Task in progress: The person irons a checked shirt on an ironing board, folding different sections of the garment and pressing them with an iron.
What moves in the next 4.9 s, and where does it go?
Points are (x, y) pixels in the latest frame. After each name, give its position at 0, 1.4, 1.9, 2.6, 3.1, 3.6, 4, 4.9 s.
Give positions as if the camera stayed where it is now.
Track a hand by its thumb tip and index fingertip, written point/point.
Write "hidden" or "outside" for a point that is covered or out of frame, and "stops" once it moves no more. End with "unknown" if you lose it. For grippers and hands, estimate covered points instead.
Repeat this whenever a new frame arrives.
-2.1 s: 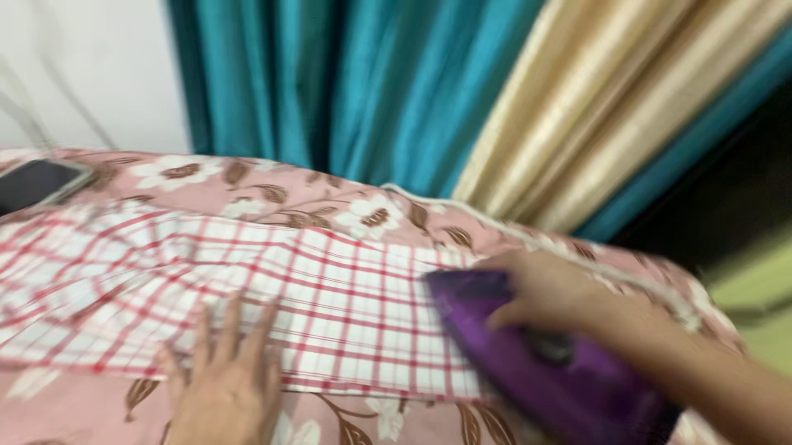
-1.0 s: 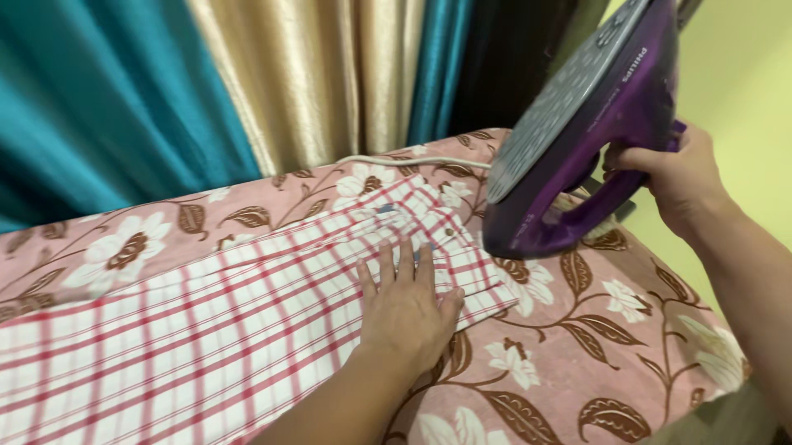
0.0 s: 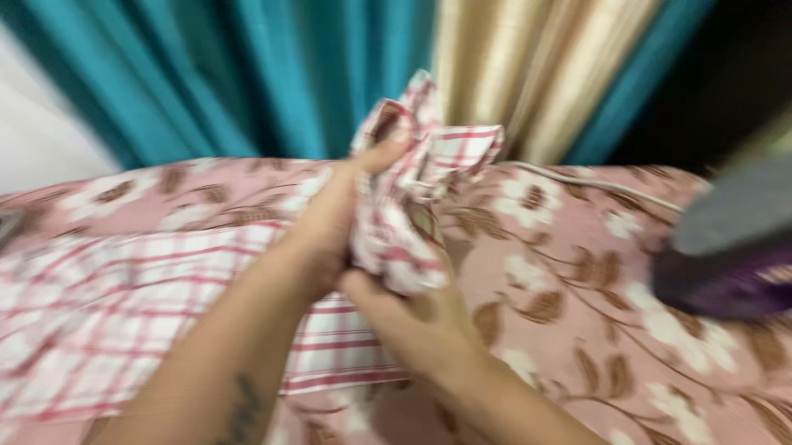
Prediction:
purple steam iron: (736, 241) (736, 241) (736, 241) (736, 241) (710, 284) (260, 356) (240, 402) (108, 369)
red and white checked shirt: (309, 272) (323, 321) (303, 314) (290, 308) stops
left hand: (397, 145)/(428, 166) (226, 254)/(209, 234) (201, 275)/(200, 255) (220, 260)/(207, 226) (170, 326)/(161, 334) (162, 345)/(159, 362) (152, 342)/(151, 347) (73, 336)/(104, 350)
right hand: (352, 277)/(352, 247) (254, 310)/(264, 284) (221, 292)/(226, 287) (482, 290)/(502, 272) (635, 332)/(650, 307) (282, 354)/(260, 298) (287, 401)/(266, 331) (163, 348)/(153, 299)

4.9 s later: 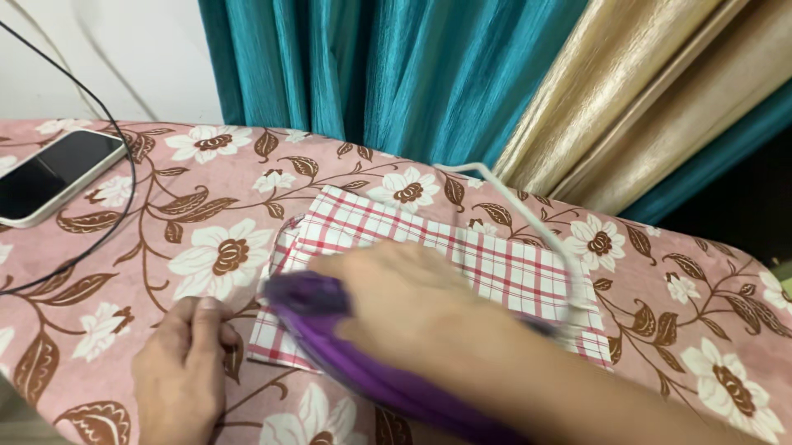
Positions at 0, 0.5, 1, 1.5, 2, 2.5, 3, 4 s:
purple steam iron: (408, 352) (348, 343) (542, 326) (379, 291) (468, 318) (403, 332) hidden (421, 342)
left hand: (210, 299)/(226, 316) (171, 303)/(193, 307) (342, 291)/(357, 245) (297, 268)/(311, 233) (246, 280)/(241, 238) (242, 284)/(243, 242) (101, 307)/(120, 296) (192, 299)/(179, 251)
right hand: (358, 328)/(325, 276) (346, 359)/(306, 300) (527, 379)/(485, 306) (440, 362)/(394, 297) (510, 376)/(467, 299) (361, 347)/(324, 286) (411, 346)/(375, 282) (389, 354)/(345, 293)

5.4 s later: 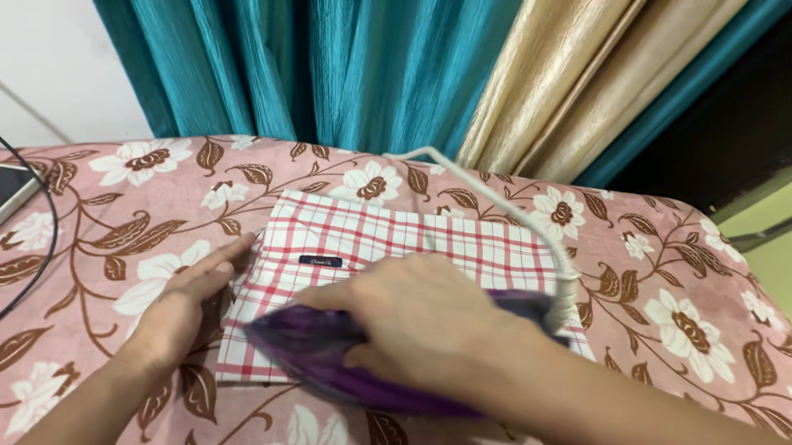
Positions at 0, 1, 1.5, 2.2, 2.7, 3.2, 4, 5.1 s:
purple steam iron: (396, 352) (371, 363) (640, 302) (501, 238) (360, 232) (518, 250) (535, 283) (459, 228)
left hand: (229, 269)/(253, 244) (176, 270)/(192, 267) (301, 283)/(298, 240) (238, 343)/(223, 293) (247, 350)/(243, 300) (248, 347)/(248, 299) (247, 367)/(205, 324) (270, 367)/(237, 323)
right hand: (372, 359)/(319, 299) (333, 364)/(279, 307) (586, 287)/(523, 239) (454, 246)/(395, 217) (323, 236)/(269, 187) (465, 256)/(412, 218) (480, 272)/(435, 233) (413, 234)/(358, 193)

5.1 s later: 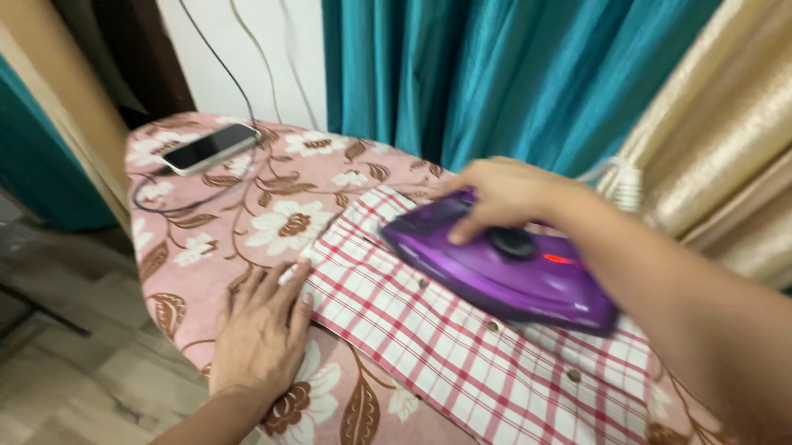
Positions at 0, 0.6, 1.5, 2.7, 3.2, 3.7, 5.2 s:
purple steam iron: (505, 262) (626, 301) (615, 291) (614, 299) (499, 272) (614, 311) (482, 258)
right hand: (456, 248)/(427, 200) (558, 278)/(518, 230) (547, 267)/(505, 228) (557, 278)/(518, 233) (462, 257)/(431, 207) (561, 277)/(520, 242) (434, 223)/(415, 194)

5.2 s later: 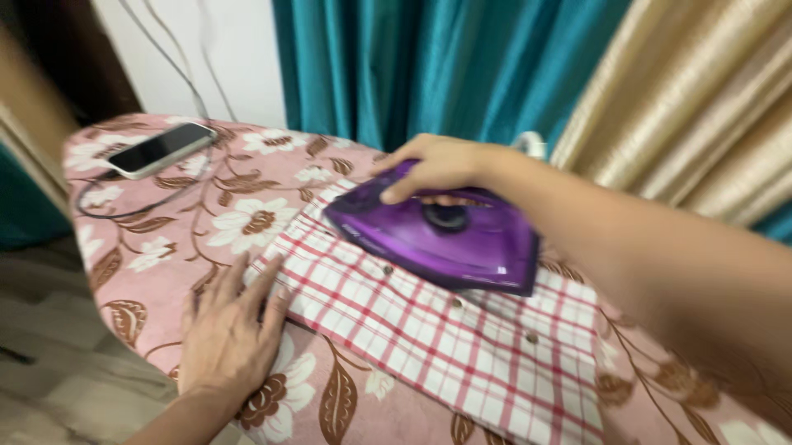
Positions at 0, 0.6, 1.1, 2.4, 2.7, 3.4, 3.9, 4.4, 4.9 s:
purple steam iron: (439, 231) (593, 288) (423, 219) (361, 225) (319, 254) (271, 258) (294, 232) (333, 204) (306, 262)
left hand: (281, 294)/(272, 253) (282, 288)/(274, 250) (293, 295)/(287, 255) (280, 220)/(289, 211) (286, 215)/(288, 214) (252, 191)/(272, 181) (238, 172)/(258, 177) (246, 209)/(244, 208) (246, 208)/(247, 212)
right hand: (391, 201)/(373, 175) (536, 271)/(495, 240) (374, 189)/(365, 174) (353, 151)/(388, 146) (325, 194)/(367, 184) (281, 187)/(318, 175) (291, 168)/(317, 165) (325, 137)/(347, 144) (312, 191)/(347, 183)

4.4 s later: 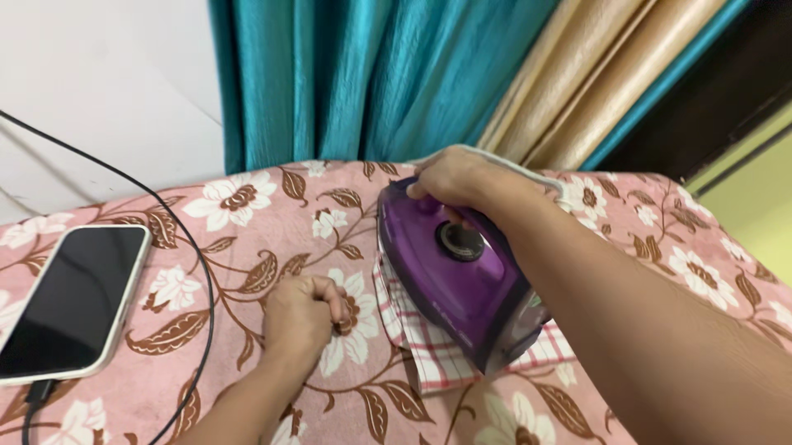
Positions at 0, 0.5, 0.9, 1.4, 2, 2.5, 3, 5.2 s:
purple steam iron: (455, 266) (504, 339) (486, 324) (532, 365) (704, 331) (697, 349) (716, 243) (751, 233)
left hand: (325, 314)/(339, 317) (323, 314)/(340, 319) (318, 315)/(335, 321) (315, 295)/(335, 279) (430, 330)/(409, 292) (469, 329)/(432, 314) (497, 328)/(450, 305) (599, 311)/(568, 273)
right hand: (413, 199)/(415, 193) (458, 267)/(459, 238) (437, 252)/(434, 229) (485, 354)/(438, 311) (666, 326)/(616, 299) (660, 350)/(605, 339) (693, 230)/(651, 217) (766, 297)/(747, 283)

